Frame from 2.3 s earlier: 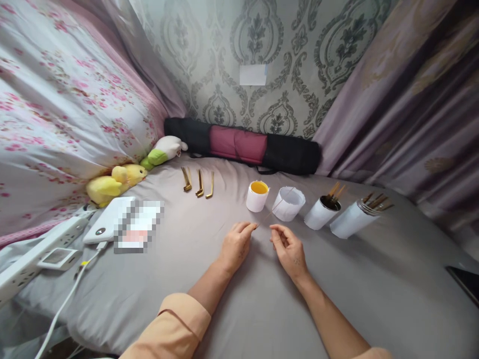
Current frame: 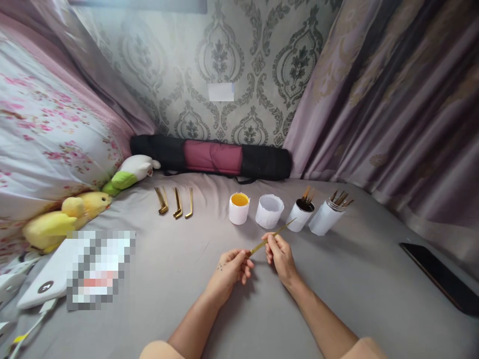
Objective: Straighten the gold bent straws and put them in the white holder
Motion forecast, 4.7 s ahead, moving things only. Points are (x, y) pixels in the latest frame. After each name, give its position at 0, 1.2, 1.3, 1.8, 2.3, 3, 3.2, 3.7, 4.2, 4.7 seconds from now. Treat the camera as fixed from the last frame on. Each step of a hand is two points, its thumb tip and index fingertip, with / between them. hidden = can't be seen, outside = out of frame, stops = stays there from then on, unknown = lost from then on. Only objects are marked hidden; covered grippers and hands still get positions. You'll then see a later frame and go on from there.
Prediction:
long flat gold straw: (271, 236) (270, 237) (270, 237) (271, 239) (272, 240) (273, 242) (274, 242) (310, 224) (337, 204) (351, 193)
right hand: (270, 236)/(264, 240) (274, 233)/(267, 235) (277, 231)/(269, 233) (289, 226)/(279, 228) (298, 223)/(288, 224) (301, 225)/(295, 228) (306, 222)/(299, 226) (347, 208)/(338, 212) (386, 190)/(376, 194) (400, 179)/(387, 182)

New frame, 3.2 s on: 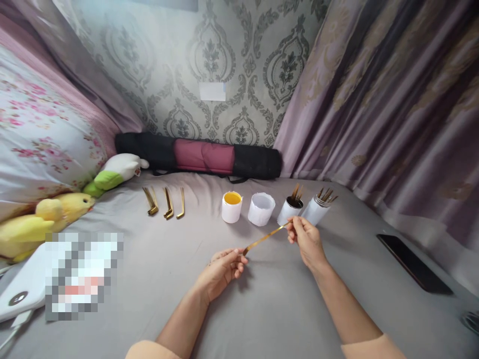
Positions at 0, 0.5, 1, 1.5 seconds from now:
long flat gold straw: (266, 237) (299, 219) (323, 200) (335, 190)
right hand: (295, 217)/(289, 222) (331, 203)/(324, 207) (364, 186)/(356, 190) (375, 176)/(365, 179)

